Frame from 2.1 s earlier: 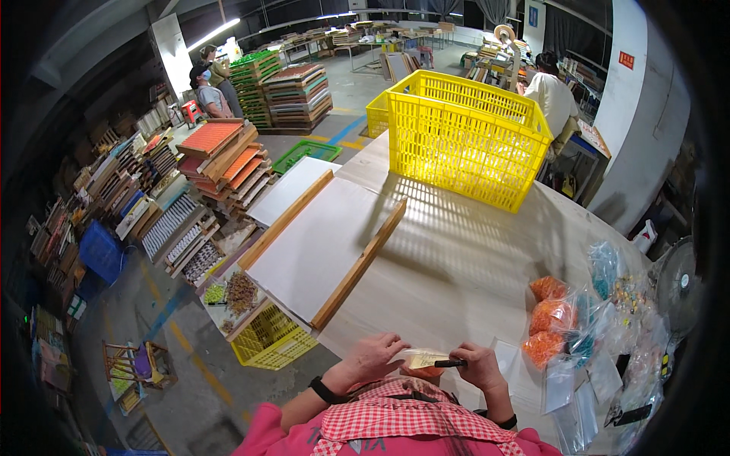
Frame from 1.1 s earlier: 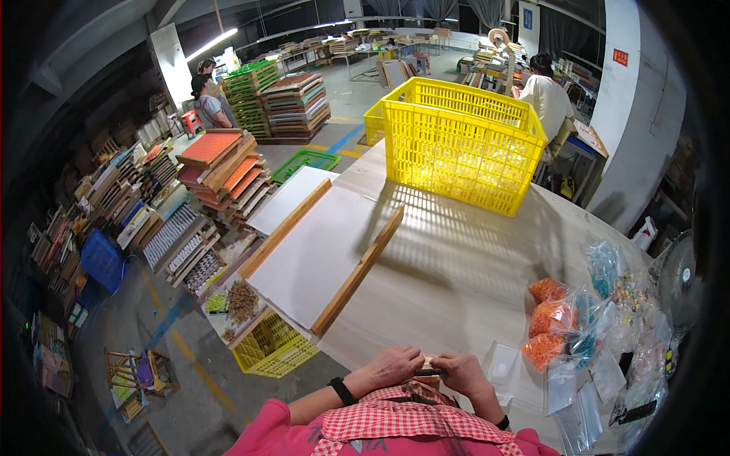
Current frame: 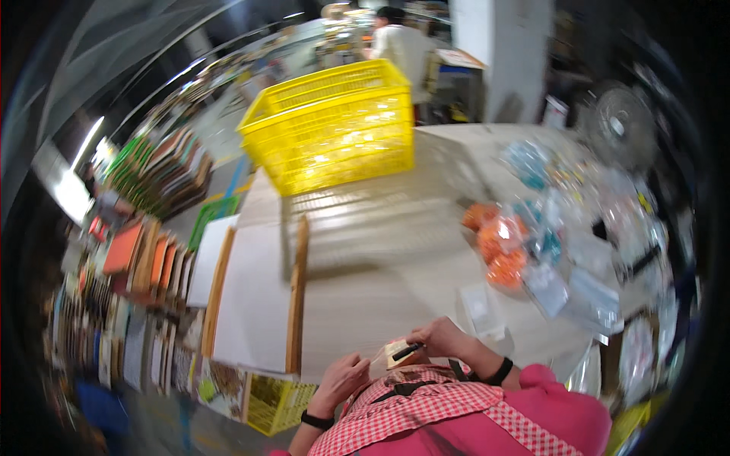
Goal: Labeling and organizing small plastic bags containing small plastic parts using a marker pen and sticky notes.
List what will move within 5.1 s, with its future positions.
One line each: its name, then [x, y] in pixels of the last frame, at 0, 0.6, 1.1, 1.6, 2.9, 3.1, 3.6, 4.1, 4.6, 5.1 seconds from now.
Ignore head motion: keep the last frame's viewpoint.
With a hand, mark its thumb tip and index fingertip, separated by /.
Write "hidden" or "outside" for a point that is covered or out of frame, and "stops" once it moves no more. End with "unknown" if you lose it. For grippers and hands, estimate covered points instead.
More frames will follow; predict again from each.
black marker pen: [406, 351] [413, 344] [463, 324] [474, 320] [551, 143] [562, 188] [570, 254] [560, 280] [559, 262] [566, 261]
bag of orange parts with yellow sticky note: [398, 356] [399, 355] [428, 339] [428, 339] [535, 168] [541, 200] stops
left hand: [366, 371]/[365, 367] [352, 364]/[350, 362] [373, 341]/[378, 334] [365, 362]/[372, 354] [410, 337]/[410, 329] [413, 336]/[412, 327] [423, 335]/[423, 326] [444, 339]/[444, 330] [497, 433]/[505, 412] [388, 363]/[390, 356]
right hand: [415, 351]/[412, 341] [426, 344]/[427, 340] [468, 333]/[465, 323] [462, 337]/[465, 318] [540, 149]/[541, 156] [555, 193]/[556, 198] [564, 259]/[565, 253] [555, 277]/[555, 273] [560, 263]/[571, 257] [520, 248]/[518, 241]

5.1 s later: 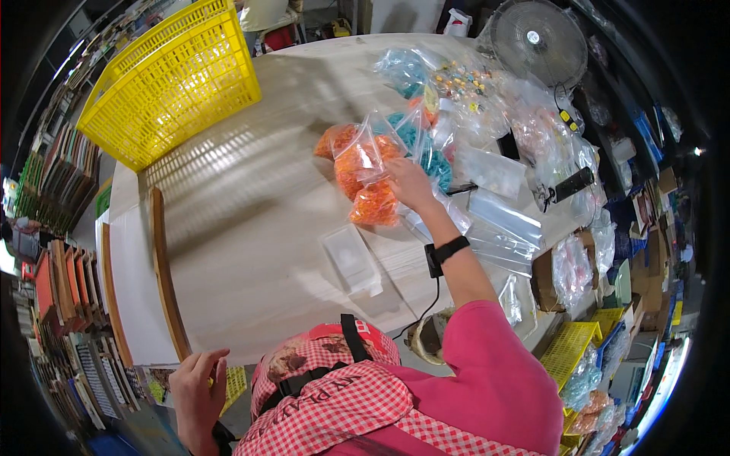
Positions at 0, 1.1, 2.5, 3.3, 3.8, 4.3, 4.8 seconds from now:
large zip bag of orange parts: [365, 165] [333, 166] [331, 176] stops
small zip bag of teal parts: [412, 89] [412, 89] [412, 89] [407, 87] [393, 92] stops
left hand: [219, 365]/[219, 357] [223, 371]/[222, 362] [256, 238]/[243, 223] [245, 230]/[232, 223] stops
right hand: [392, 176]/[389, 168] [346, 139]/[349, 135] [421, 164]/[423, 137] [407, 92]/[415, 77] [404, 88]/[399, 84] [435, 103]/[439, 97] [478, 104]/[479, 97]

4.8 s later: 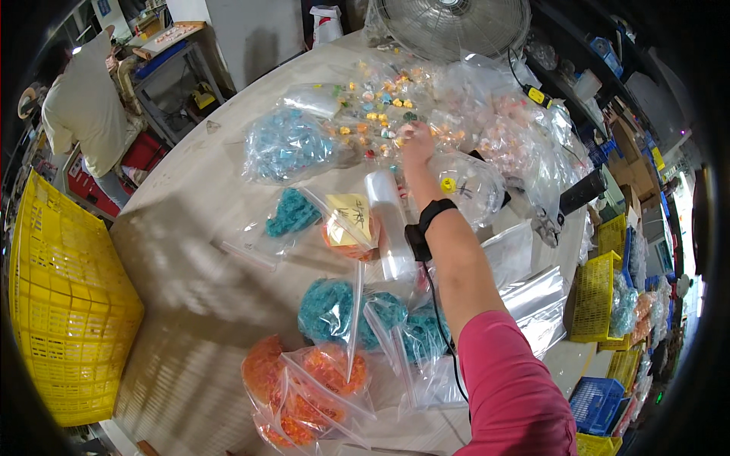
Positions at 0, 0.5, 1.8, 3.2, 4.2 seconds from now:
black marker pen: hidden hidden [457, 344] outside outside
clear bag with yellow sticker: [462, 189] [483, 206] [483, 206] hidden hidden
translucent white plastic box: outside outside outside [503, 293] [452, 299]
left hand: [241, 455]/[226, 451] [239, 455]/[222, 452] [244, 434]/[224, 433] [532, 413]/[555, 387] outside
right hand: [413, 134]/[411, 122] [413, 158]/[410, 145] [470, 310]/[461, 299] outside/[510, 451] [377, 451]/[386, 426]

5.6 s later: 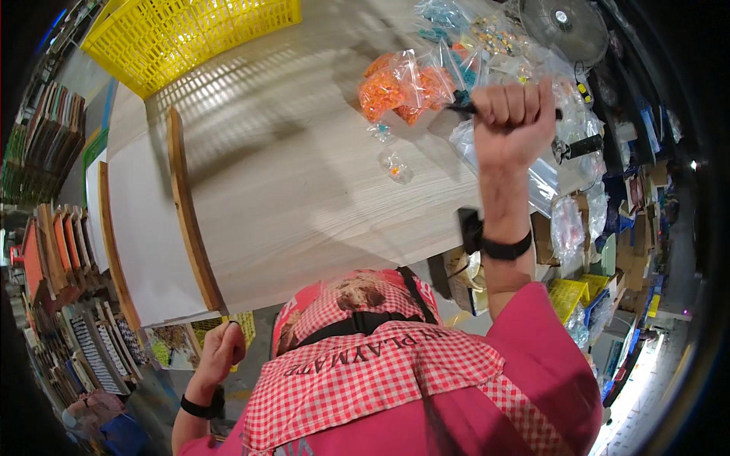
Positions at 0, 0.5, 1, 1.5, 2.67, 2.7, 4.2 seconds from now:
black marker pen: [502, 112] [358, 88] [334, 123] [372, 87] [276, 226] [275, 225] [346, 185]
tiny clear bag with orange part: [395, 169] [395, 169] [395, 169] [395, 169] [395, 169] [395, 169] [328, 195]
black marker cap: [234, 325] hidden hidden hidden [187, 155] [183, 155] [299, 205]
left hand: [244, 325]/[245, 343] [369, 236]/[377, 205] [398, 249]/[394, 239] [412, 251]/[409, 239] [161, 133]/[163, 121] [159, 135]/[161, 123] [320, 201]/[317, 190]
right hand: [515, 76]/[504, 120] [394, 57]/[397, 85] [307, 109]/[327, 124] [342, 75]/[353, 102] [268, 273]/[258, 259] [264, 272]/[258, 258] [334, 212]/[340, 197]

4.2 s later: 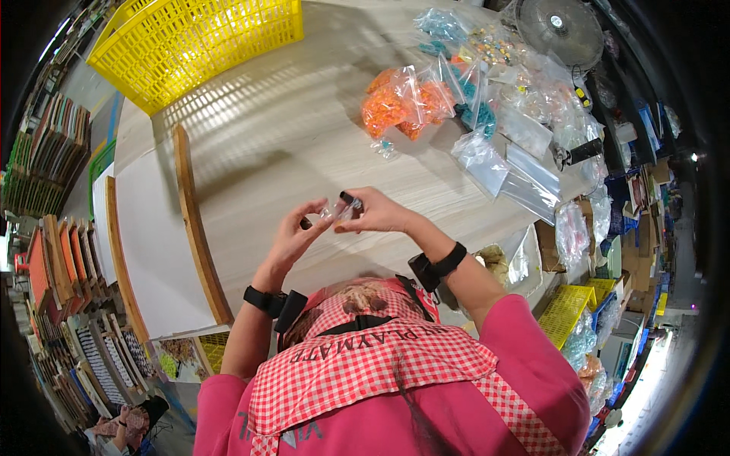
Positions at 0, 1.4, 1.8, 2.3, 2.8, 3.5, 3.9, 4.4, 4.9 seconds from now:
black marker pen: [351, 202] [358, 184] [360, 197] [347, 208] [369, 189] [436, 119] [398, 170] [360, 234] [361, 242]
tiny clear bag with orange part: [334, 212] [328, 215] [327, 212] [342, 227] [337, 224] [327, 222] stops
left hand: [326, 218]/[324, 207] [320, 212]/[325, 215] [318, 220]/[322, 225] [319, 241]/[318, 236] [320, 255]/[335, 242] [308, 253]/[324, 244] [313, 253]/[326, 241] stops
right hand: [340, 229]/[345, 213] [338, 191]/[337, 190] [337, 204]/[336, 207] [342, 217]/[345, 216] [360, 189]/[359, 194] [427, 114]/[438, 98] [385, 163]/[388, 148] [345, 230]/[345, 223] [345, 238]/[347, 233]

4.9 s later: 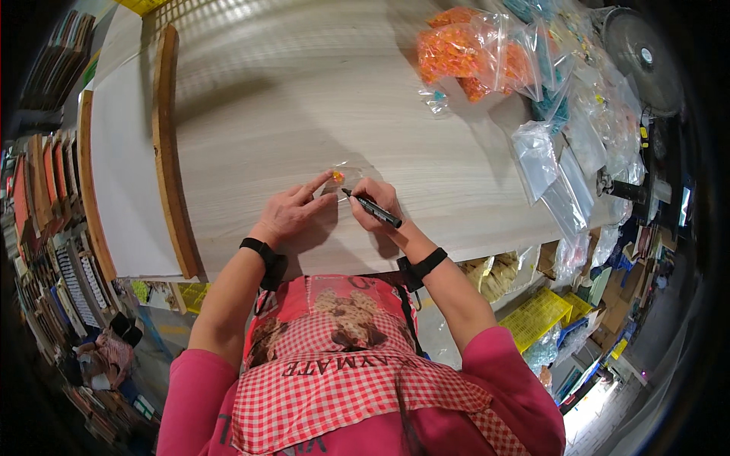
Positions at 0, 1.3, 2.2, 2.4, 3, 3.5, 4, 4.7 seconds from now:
black marker pen: [374, 210] [367, 208] [377, 209] [370, 207] [391, 189] [386, 160] [401, 176] [430, 203]
tiny clear bag with orange part: [342, 179] [344, 179] [344, 179] [344, 179] [343, 180] [344, 179] [369, 194] [341, 219]
left hand: [314, 204]/[332, 196] [314, 204]/[331, 197] [315, 204]/[332, 196] [315, 203]/[334, 195] [314, 206]/[330, 197] [314, 205]/[331, 197] [302, 186]/[309, 173] [322, 191]/[334, 188]
right hand: [355, 199]/[359, 194] [352, 197]/[355, 194] [358, 197]/[363, 195] [354, 195]/[358, 193] [366, 181]/[367, 182] [366, 148]/[370, 141] [377, 165]/[377, 153] [351, 177]/[362, 149]

